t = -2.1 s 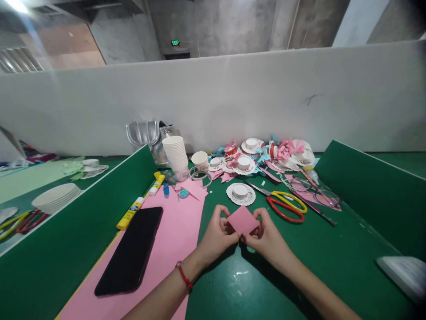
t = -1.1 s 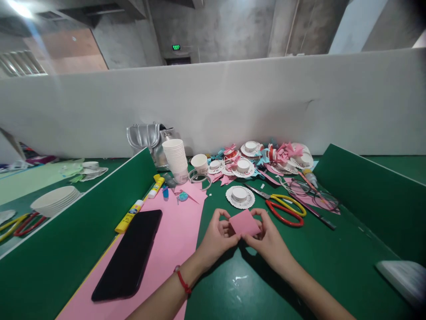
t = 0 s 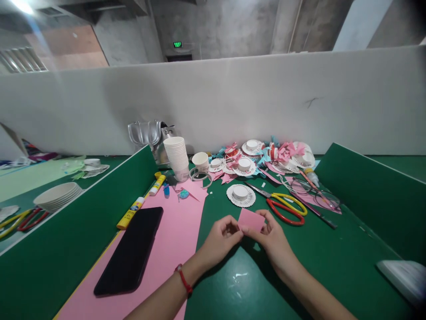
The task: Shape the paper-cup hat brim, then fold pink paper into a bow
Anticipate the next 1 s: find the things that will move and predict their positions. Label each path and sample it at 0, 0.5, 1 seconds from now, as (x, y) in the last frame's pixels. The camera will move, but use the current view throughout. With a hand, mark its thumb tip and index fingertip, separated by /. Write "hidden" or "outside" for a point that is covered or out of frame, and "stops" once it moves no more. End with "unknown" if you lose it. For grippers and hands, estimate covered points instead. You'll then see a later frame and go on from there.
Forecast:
small folded pink paper square: (251, 221) (248, 249) (245, 244)
left hand: (246, 233)/(239, 232) (243, 236)/(241, 238) (238, 230)/(238, 234)
right hand: (244, 227)/(255, 217) (244, 237)/(244, 237) (245, 233)/(244, 235)

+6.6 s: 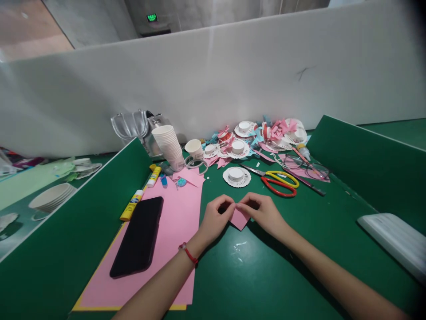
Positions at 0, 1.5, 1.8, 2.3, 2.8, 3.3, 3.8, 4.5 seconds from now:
small folded pink paper square: (240, 217) (239, 218) (240, 216) (241, 221) (241, 215) (234, 209) (236, 205) (237, 216)
left hand: (236, 205)/(236, 210) (234, 206)/(236, 209) (237, 206)/(239, 208) (238, 204)/(238, 211) (240, 207)/(241, 212) (231, 199)/(228, 196) (238, 210)/(242, 204) (236, 205)/(239, 211)

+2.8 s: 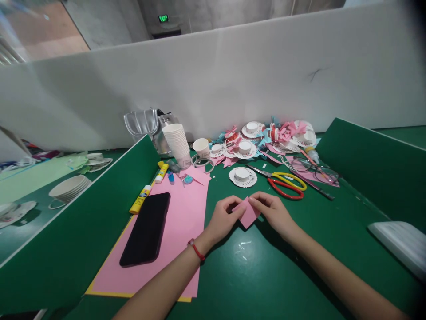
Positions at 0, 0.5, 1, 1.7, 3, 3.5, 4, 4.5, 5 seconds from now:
small folded pink paper square: (247, 213) (239, 208) (242, 204) (243, 215) (247, 220) stops
left hand: (246, 206)/(247, 211) (238, 197)/(235, 194) (244, 209)/(248, 203) (242, 203)/(245, 210) (244, 205)/(247, 211) stops
right hand: (249, 199)/(249, 206) (246, 207)/(250, 211) (249, 201)/(251, 208) (250, 205)/(244, 204) (247, 206)/(246, 207) stops

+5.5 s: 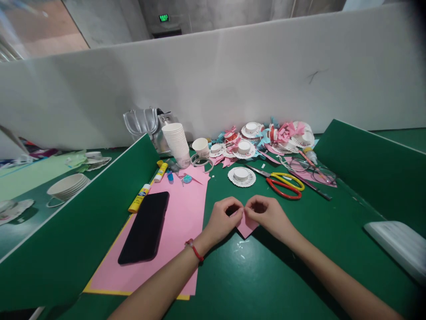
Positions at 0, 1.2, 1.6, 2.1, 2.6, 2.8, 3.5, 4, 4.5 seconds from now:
small folded pink paper square: (246, 224) (245, 219) (246, 220) (245, 220) (247, 216) (245, 218) (245, 217) (244, 214) (238, 202)
left hand: (242, 210)/(245, 215) (241, 205)/(242, 210) (240, 206)/(242, 210) (240, 207)/(241, 211) (240, 203)/(241, 206) (242, 204)/(243, 209) (242, 202)/(244, 207) (241, 201)/(241, 207) (235, 197)/(237, 192)
right hand: (247, 211)/(247, 213) (247, 206)/(244, 209) (248, 205)/(243, 211) (244, 206)/(243, 211) (246, 203)/(246, 207) (245, 205)/(246, 209) (246, 205)/(243, 206) (246, 199)/(249, 206) (245, 201)/(247, 204)

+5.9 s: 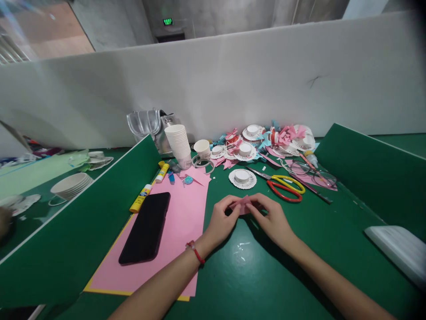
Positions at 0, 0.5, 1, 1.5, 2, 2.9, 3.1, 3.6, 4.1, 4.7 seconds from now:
small folded pink paper square: (242, 206) (242, 207) (243, 211) (249, 209) (243, 214) (247, 220) stops
left hand: (242, 205)/(247, 205) (246, 209)/(244, 213) (245, 209)/(237, 205) (249, 214)/(243, 217) (244, 206)/(243, 217) (243, 206)/(243, 219) (244, 208)/(244, 216) (247, 211)/(247, 214) (244, 209)/(244, 216) (242, 207)/(241, 213)
right hand: (248, 205)/(244, 206) (248, 208)/(242, 199) (247, 205)/(243, 208) (254, 198)/(258, 207) (249, 203)/(247, 206) (246, 207)/(245, 208) (247, 207)/(246, 210) stops

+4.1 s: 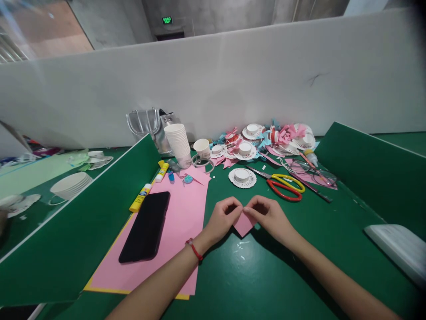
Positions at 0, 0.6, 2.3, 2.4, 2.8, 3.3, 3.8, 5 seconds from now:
small folded pink paper square: (244, 223) (244, 220) (239, 208) (237, 207) (236, 198) (237, 200) (239, 203) (242, 204)
left hand: (244, 208)/(244, 215) (242, 206)/(241, 212) (239, 203)/(238, 209) (236, 202)/(237, 200) (238, 191)/(239, 188) (236, 192)/(237, 192) (232, 195)/(238, 194) (241, 197)/(241, 205)

